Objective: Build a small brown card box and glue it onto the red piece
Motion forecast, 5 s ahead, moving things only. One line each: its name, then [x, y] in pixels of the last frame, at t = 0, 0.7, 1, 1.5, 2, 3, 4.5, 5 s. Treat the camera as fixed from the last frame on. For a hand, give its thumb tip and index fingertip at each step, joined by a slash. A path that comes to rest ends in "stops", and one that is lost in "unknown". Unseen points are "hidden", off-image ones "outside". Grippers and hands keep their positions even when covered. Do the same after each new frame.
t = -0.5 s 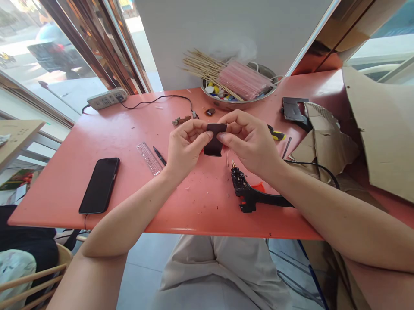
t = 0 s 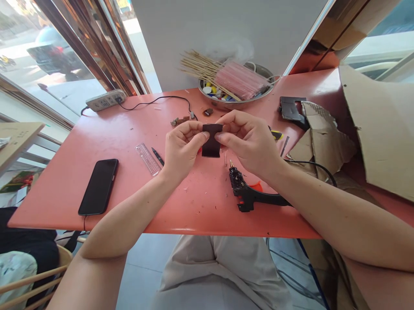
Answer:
dark brown card strip with tan back: [212, 140] [219, 141] [221, 141] [218, 143] [217, 141] [213, 141] [216, 140] [213, 147]
left hand: [210, 135]/[204, 133] [220, 135]/[210, 135] [223, 121]/[219, 145] [228, 126]/[212, 146] [215, 138]/[207, 138] [228, 126]/[210, 135] [222, 120]/[219, 140] [223, 126]/[216, 141]
right hand: [212, 139]/[217, 132] [215, 134]/[221, 132] [214, 133]/[224, 134] [210, 136]/[216, 134] [213, 134]/[204, 133] [213, 137]/[201, 134] [216, 128]/[220, 138] [207, 142]/[207, 145]

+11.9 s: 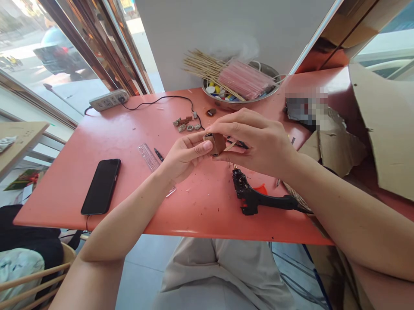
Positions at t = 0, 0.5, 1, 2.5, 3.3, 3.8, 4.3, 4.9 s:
left hand: [219, 141]/[216, 147] [217, 139]/[221, 138] [217, 139]/[217, 141] [223, 139]/[213, 151] [232, 153]/[224, 130] [235, 173]/[221, 129] [236, 166]/[221, 130] [216, 131]/[213, 144]
right hand: [207, 148]/[197, 142] [207, 149]/[201, 142] [208, 150]/[200, 140] [208, 149]/[201, 138] [215, 150]/[204, 145] [217, 150]/[210, 148] [217, 151]/[204, 147] [206, 152]/[199, 136]

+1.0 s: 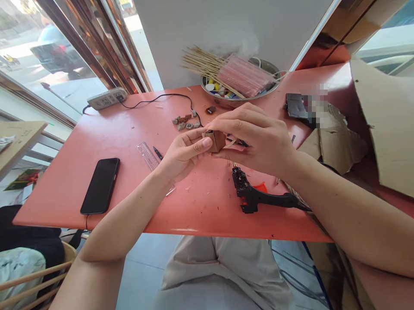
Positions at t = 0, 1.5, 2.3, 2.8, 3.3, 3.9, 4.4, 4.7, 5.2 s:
dark brown card strip with tan back: [218, 141] [216, 141] [217, 137] [217, 139] [217, 138] [216, 141] [215, 140] [207, 140] [204, 143]
U-shaped folded brown card piece: [210, 140] [209, 141] [214, 142] [212, 141] [212, 140] [210, 143] [207, 140] [197, 140] [194, 142]
left hand: [216, 137]/[216, 139] [223, 136]/[212, 149] [231, 151]/[223, 127] [235, 171]/[220, 126] [236, 164]/[221, 127] [216, 129]/[213, 143] [210, 126]/[210, 136] [198, 116]/[211, 135] [188, 117]/[210, 137]
right hand: [208, 148]/[199, 138] [207, 147]/[200, 136] [214, 148]/[204, 143] [216, 148]/[209, 145] [217, 149]/[203, 145] [205, 150]/[198, 134] [199, 153]/[195, 127] [191, 153]/[198, 133] [187, 153]/[199, 138]

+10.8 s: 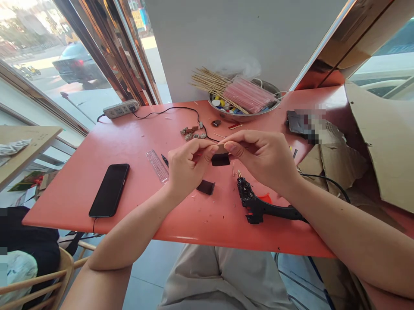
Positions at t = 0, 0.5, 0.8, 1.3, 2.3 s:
left hand: [224, 141]/[215, 151] [232, 149]/[223, 156] [235, 154]/[219, 165] [227, 156]/[221, 167] [246, 155]/[219, 163]
right hand: [212, 143]/[214, 153] [216, 144]/[212, 149] [220, 149]/[217, 157] [224, 153]/[228, 162] [223, 147]/[247, 163]

